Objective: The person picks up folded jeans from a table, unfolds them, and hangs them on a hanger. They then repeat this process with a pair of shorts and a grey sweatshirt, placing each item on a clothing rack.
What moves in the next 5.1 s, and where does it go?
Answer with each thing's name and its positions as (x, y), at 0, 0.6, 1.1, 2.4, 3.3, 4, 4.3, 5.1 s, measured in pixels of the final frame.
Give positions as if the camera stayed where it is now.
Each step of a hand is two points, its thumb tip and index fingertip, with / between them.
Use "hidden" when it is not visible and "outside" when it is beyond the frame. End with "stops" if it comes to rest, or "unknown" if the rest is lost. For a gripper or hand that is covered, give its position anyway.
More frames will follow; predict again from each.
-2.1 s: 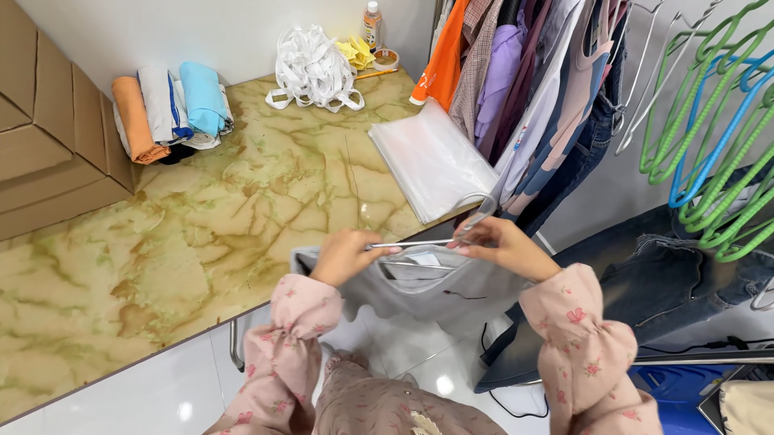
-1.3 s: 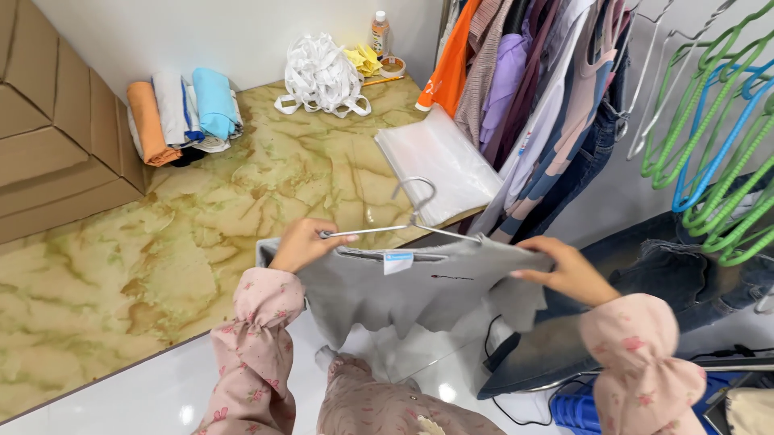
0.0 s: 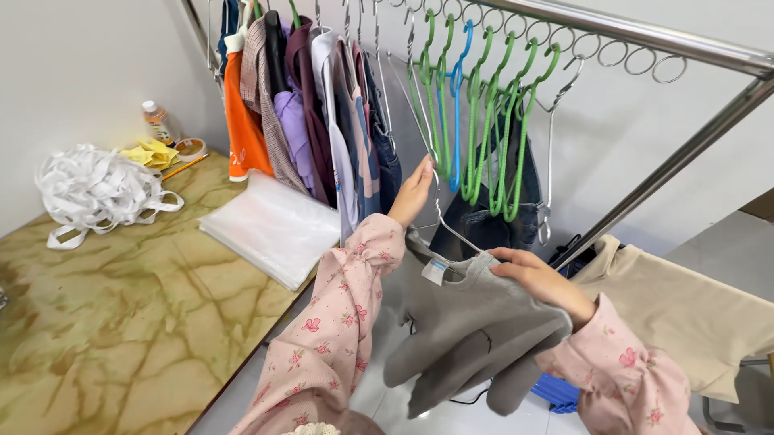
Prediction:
grey sweatshirt: (466, 326) (432, 280) (383, 137) (391, 205) (392, 192) stops
silver metal hanger: (443, 222) (409, 157) (399, 43) (401, 76) stops
left hand: (429, 163)/(432, 155) (376, 161)/(374, 155) (387, 160)/(381, 150) (362, 193)/(359, 206) outside/(26, 319) outside outside outside
right hand: (486, 267)/(476, 254) (438, 213)/(438, 198) (385, 124)/(396, 109) (399, 213)/(400, 191) (169, 219)/(162, 215) outside outside outside

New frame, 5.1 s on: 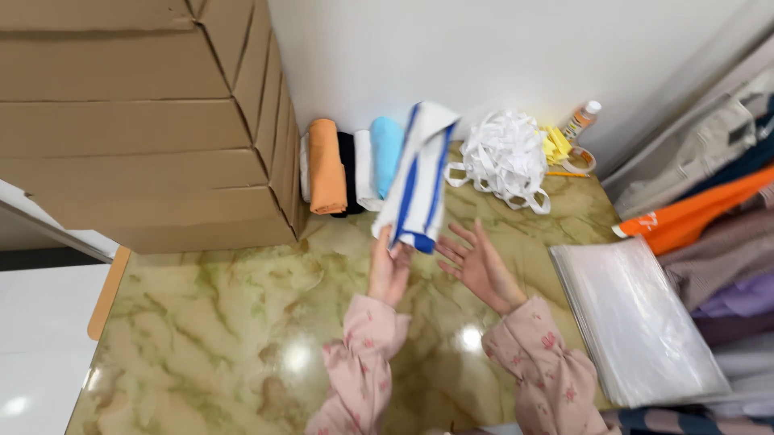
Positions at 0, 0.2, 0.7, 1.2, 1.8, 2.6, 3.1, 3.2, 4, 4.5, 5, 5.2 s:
blue and white striped shirt: (418, 179) (531, 252) outside outside outside outside outside outside outside outside outside outside
left hand: (391, 221)/(391, 235) (481, 291)/(471, 294) outside/(643, 401) outside/(685, 426) (525, 353)/(518, 330) outside outside/(642, 420) outside/(655, 424) outside outside outside outside
right hand: (476, 221)/(448, 225) (550, 245)/(520, 248) outside/(706, 416) outside outside outside outside outside outside outside outside outside

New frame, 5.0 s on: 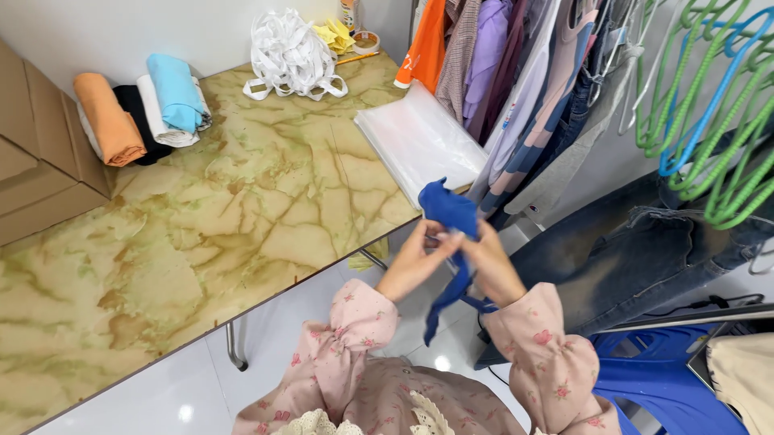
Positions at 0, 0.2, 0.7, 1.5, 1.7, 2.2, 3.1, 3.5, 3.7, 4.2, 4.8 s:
blue and white striped shirt: (451, 242) (446, 248) (456, 257) (462, 245) (440, 247) (403, 247) (415, 254) (402, 269) (399, 278) (394, 298) (403, 277)
silver metal hanger: (645, 75) (645, 75) (645, 75) (645, 75) (659, 44) (691, 38) (614, 147) (613, 165) (592, 154) (593, 205) (462, 242)
left hand: (459, 241)/(446, 236) (471, 241)/(452, 236) (423, 200)/(424, 195) (452, 172)/(440, 177) (468, 176)/(452, 181) (445, 173)/(429, 183) (448, 180)/(429, 197) (438, 202)/(416, 214) (439, 208)/(413, 222) (439, 244)/(408, 252) (378, 186)/(383, 199)
right hand: (444, 231)/(449, 216) (442, 260)/(444, 230) (501, 239)/(504, 221) (616, 129)/(658, 117) (619, 104)/(661, 85) (653, 103)/(646, 100) (581, 200)/(580, 209) (567, 213)/(551, 207) (546, 208)/(557, 192) (576, 190)/(554, 224) (469, 229)/(475, 248)

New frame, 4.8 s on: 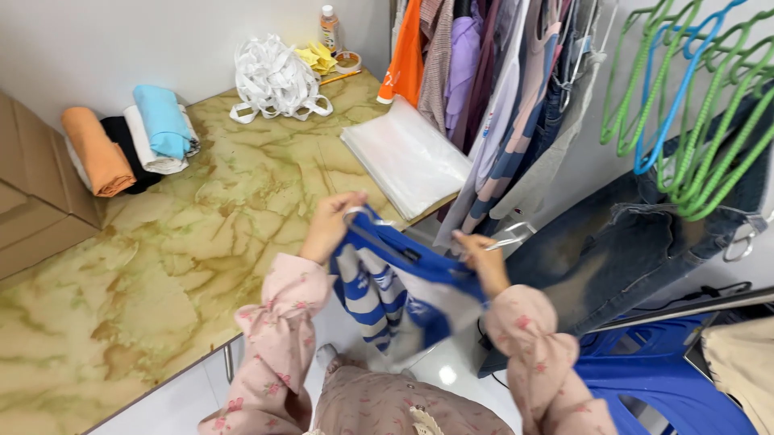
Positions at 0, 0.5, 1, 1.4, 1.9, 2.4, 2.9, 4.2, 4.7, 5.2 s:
blue and white striped shirt: (393, 284) (402, 274) (420, 277) (423, 275) (400, 271) (410, 275) (534, 312) (557, 286) (562, 264) (551, 201)
silver metal hanger: (447, 245) (465, 220) (440, 223) (450, 216) (421, 203) (445, 202) (533, 216) (615, 178) (606, 135) (662, 33)
left hand: (363, 196)/(368, 208) (324, 199)/(328, 209) (377, 227)/(371, 221) (377, 229)/(370, 224) (334, 213)/(326, 213) (353, 203)/(347, 205) (457, 214)/(456, 209) (598, 115)/(604, 130) (547, 132)/(548, 120) (536, 128)/(536, 121)
right hand: (455, 232)/(463, 250) (482, 200)/(496, 224) (447, 201)/(469, 219) (456, 203)/(464, 207) (526, 253)/(525, 233) (532, 255)/(535, 256) (614, 294)/(598, 269) (626, 236)/(618, 232) (594, 193)/(593, 189) (617, 132)/(621, 125)

